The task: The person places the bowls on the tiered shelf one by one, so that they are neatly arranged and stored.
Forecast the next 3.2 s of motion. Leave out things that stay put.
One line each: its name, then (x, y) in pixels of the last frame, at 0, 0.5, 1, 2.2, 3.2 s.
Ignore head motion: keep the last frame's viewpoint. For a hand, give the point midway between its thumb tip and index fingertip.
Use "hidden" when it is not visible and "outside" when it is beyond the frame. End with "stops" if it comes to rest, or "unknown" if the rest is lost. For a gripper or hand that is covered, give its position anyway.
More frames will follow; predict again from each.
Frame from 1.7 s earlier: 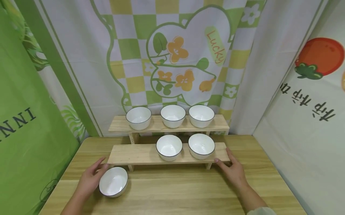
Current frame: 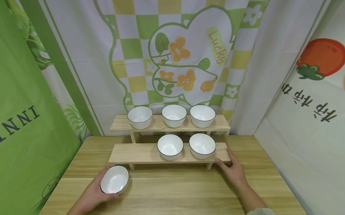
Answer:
white bowl with dark rim: (115, 180) (115, 181) (117, 174) (128, 155) (138, 148)
left hand: (118, 179) (119, 180) (120, 173) (131, 154) (140, 146)

